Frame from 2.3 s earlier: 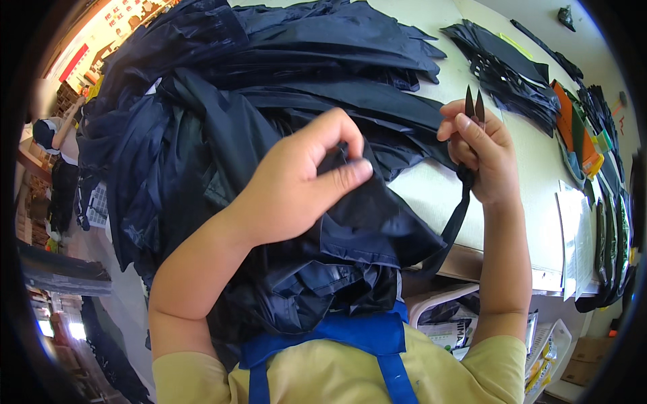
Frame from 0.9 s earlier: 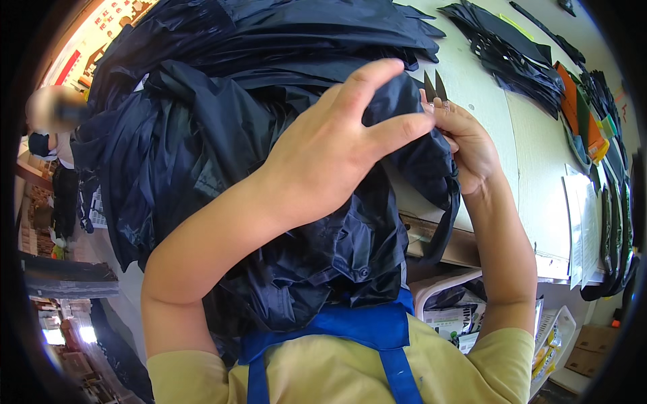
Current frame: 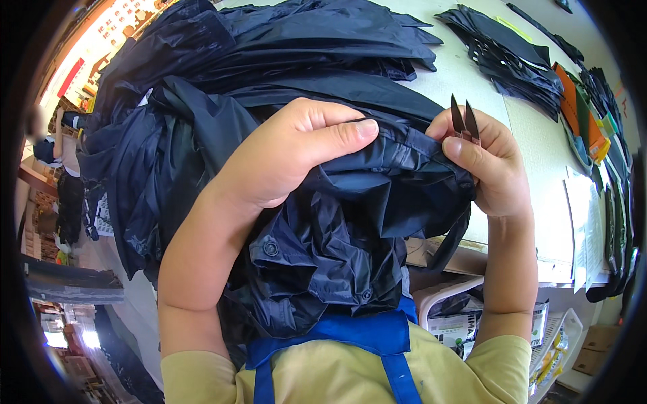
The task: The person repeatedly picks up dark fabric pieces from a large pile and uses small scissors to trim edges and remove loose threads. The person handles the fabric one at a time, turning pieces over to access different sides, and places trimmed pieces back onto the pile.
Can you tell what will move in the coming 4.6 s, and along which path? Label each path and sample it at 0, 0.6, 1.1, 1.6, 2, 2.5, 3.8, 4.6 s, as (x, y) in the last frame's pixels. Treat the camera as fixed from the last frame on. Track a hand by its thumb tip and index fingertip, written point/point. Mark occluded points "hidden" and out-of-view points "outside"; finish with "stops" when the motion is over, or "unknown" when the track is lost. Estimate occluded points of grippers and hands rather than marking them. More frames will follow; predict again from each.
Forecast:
small thread scissors with dark strap: (465, 123) (469, 101) (438, 137) (499, 88) (467, 114) (440, 134) (505, 105) (398, 73)
dark navy garment piece: (399, 182) (410, 216) (410, 216) (410, 216) (410, 216) (410, 216) (410, 216) hidden
dark navy garment piece: hidden (425, 120) (394, 123) (428, 150) (440, 151) (397, 107) (400, 130) (378, 178)
dark navy garment piece: (384, 96) (384, 96) (384, 96) (384, 96) hidden hidden hidden (337, 75)
left hand: (378, 130)/(378, 157) (394, 236)/(407, 162) (379, 134)/(379, 112) (394, 188)/(405, 153) (423, 188)/(434, 135) (375, 104)/(386, 75) (328, 97)/(322, 97) (347, 267)/(362, 236)
right hand: (442, 142)/(427, 136) (457, 120)/(450, 99) (413, 142)/(418, 98) (473, 95)/(474, 82) (453, 135)/(447, 113) (426, 137)/(437, 102) (487, 124)/(478, 87) (375, 96)/(377, 88)

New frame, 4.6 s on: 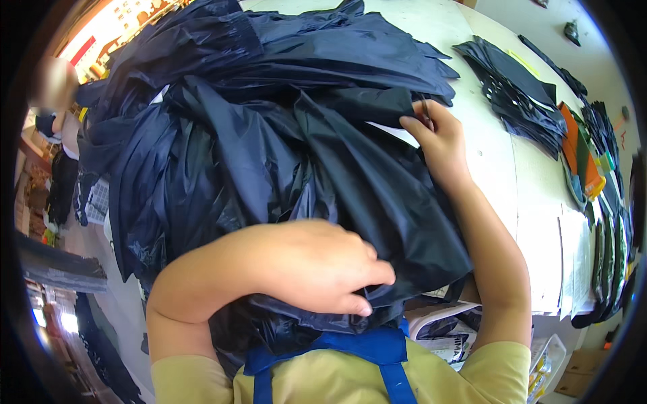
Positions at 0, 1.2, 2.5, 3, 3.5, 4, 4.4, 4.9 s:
small thread scissors with dark strap: (426, 111) (443, 110) (420, 102) (418, 107) (402, 119) (386, 118) (402, 111) (386, 119)
dark navy garment piece: (399, 212) (372, 235) stops
dark navy garment piece: (369, 105) (384, 128) (377, 141) (372, 130) (367, 139) (365, 142) (369, 134) (364, 138)
left hand: (368, 295)/(382, 267) (374, 154)/(370, 140) (344, 144)/(372, 129) (355, 112)/(358, 106) (355, 108)/(359, 94) (358, 110)/(360, 96) (354, 101)/(356, 93) (357, 104)/(356, 98)
right hand: (401, 131)/(404, 123) (430, 119)/(426, 100) (405, 101)/(404, 122) (404, 105)/(409, 108) (404, 130)/(404, 103) (399, 134)/(397, 107) (405, 129)/(408, 105) (397, 133)/(397, 111)

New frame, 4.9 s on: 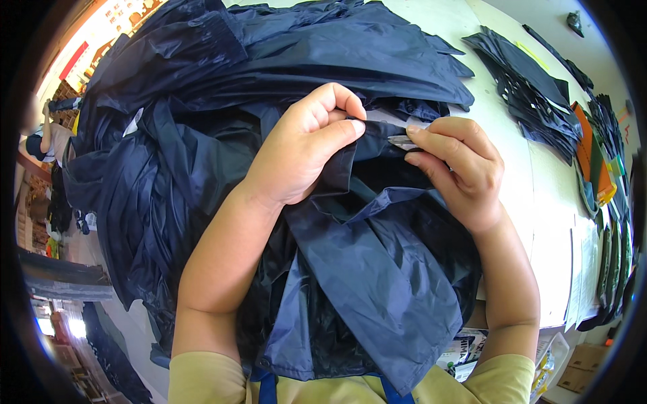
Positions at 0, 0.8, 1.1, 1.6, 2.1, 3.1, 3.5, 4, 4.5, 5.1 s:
small thread scissors with dark strap: (404, 142) (497, 100) (485, 83) (387, 242) (467, 141) (453, 148) (437, 179) (448, 171) (421, 172) (466, 151)
dark navy garment piece: (376, 167) (380, 224) (381, 221) hidden hidden hidden hidden hidden hidden hidden
dark navy garment piece: (399, 73) (399, 73) (408, 72) (387, 103) (388, 115) (404, 187) (396, 206) (398, 196) stops
left hand: (368, 126)/(366, 117) (368, 218)/(370, 211) (370, 221)/(378, 208) (367, 109)/(360, 97) (359, 108)/(360, 102) (389, 155)/(389, 151) (398, 177)/(402, 159) (390, 173)/(402, 148) (395, 166)/(402, 154) (394, 164)/(400, 154)
right hand: (417, 159)/(419, 134) (475, 95)/(466, 89) (467, 83)/(459, 78) (395, 224)/(378, 208) (427, 148)/(429, 137) (433, 165)/(443, 137) (437, 182)/(425, 158) (444, 188)/(452, 151) (436, 189)/(437, 163) (449, 171)/(458, 146)

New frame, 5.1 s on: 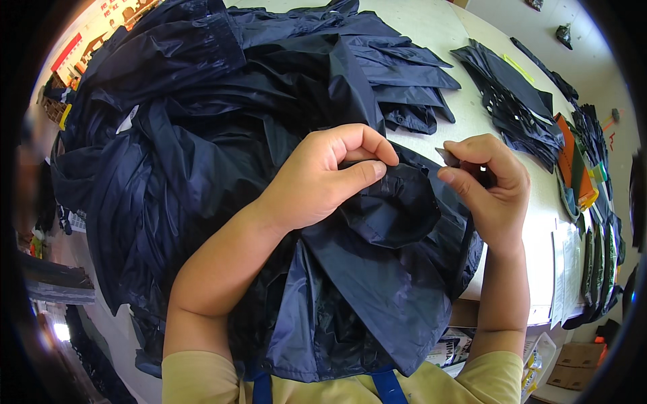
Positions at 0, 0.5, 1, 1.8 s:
small thread scissors with dark strap: (452, 160) (455, 133) (439, 84) hidden
dark navy garment piece: (389, 204) (388, 272) (380, 289) hidden
dark navy garment piece: (406, 78) (406, 78) (387, 83) (328, 252)
left hand: (385, 171)/(390, 162) (360, 282)/(414, 204) (342, 313)/(413, 252) (259, 220)/(309, 168)
right hand: (435, 179)/(445, 156) (435, 133)/(423, 129) (430, 82)/(427, 77) (393, 266)/(361, 242)

